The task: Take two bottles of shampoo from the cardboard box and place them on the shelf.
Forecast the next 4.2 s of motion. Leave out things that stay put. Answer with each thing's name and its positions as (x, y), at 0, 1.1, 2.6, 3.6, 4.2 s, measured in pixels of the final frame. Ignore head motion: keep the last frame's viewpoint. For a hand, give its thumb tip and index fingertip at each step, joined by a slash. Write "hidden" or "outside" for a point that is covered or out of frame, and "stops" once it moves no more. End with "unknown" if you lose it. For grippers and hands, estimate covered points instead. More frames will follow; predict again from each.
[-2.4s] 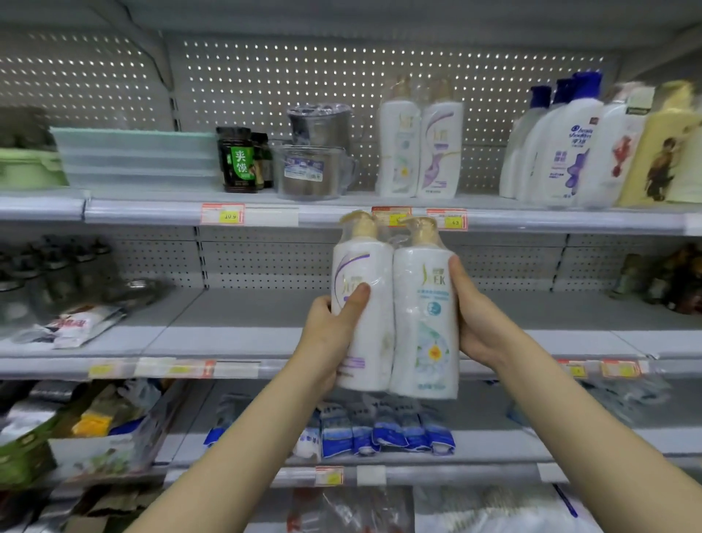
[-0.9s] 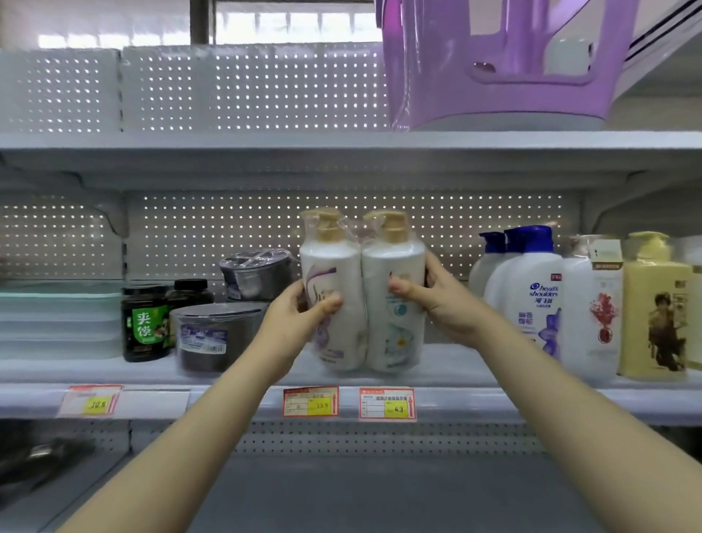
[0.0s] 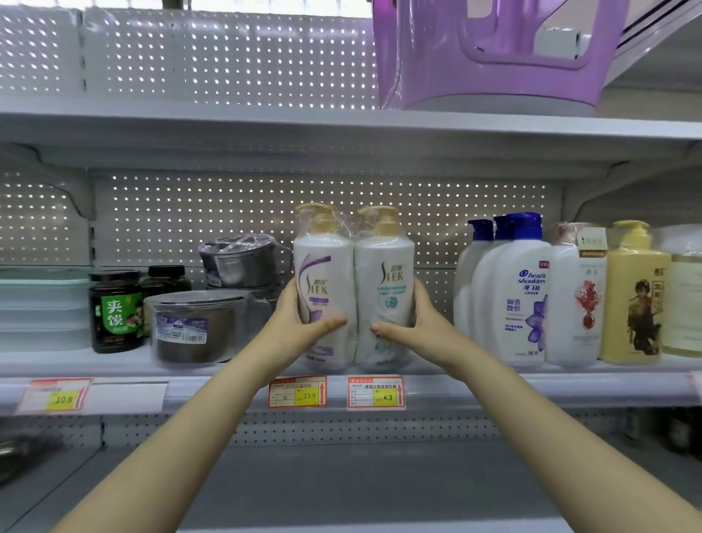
left hand: (349, 319)/(320, 280) (343, 325)/(317, 272) (344, 324)/(292, 280) (358, 316)/(304, 264) (539, 317)/(499, 279)
right hand: (371, 328)/(390, 275) (365, 319)/(384, 280) (374, 316)/(387, 292) (416, 311)/(445, 284) (567, 316)/(592, 278)

